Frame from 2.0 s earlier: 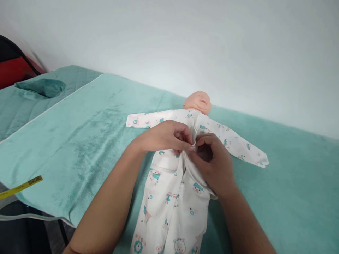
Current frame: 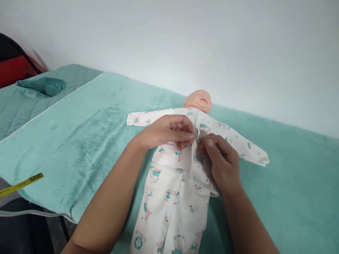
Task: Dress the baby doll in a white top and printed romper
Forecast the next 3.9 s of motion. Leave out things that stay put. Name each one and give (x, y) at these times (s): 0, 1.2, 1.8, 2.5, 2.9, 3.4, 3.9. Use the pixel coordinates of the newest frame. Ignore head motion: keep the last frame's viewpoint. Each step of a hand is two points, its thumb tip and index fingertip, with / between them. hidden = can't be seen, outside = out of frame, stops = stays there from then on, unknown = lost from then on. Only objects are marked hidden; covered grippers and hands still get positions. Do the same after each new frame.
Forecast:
white printed long-sleeve baby top: (193, 135) (201, 174) (193, 149) (192, 147) (191, 158) stops
printed baby romper pants: (172, 213) (172, 213) (172, 213) (172, 213) (172, 213) (171, 221) (166, 249)
left hand: (196, 137)/(192, 135) (145, 169)/(151, 171) (142, 140)/(143, 125) (131, 125)/(134, 111) (139, 171)/(144, 163) outside (119, 228)/(126, 213)
right hand: (206, 140)/(203, 152) (223, 203)/(217, 209) (238, 168)/(235, 166) (246, 167)/(245, 153) (222, 216)/(222, 213) outside (247, 240)/(249, 216)

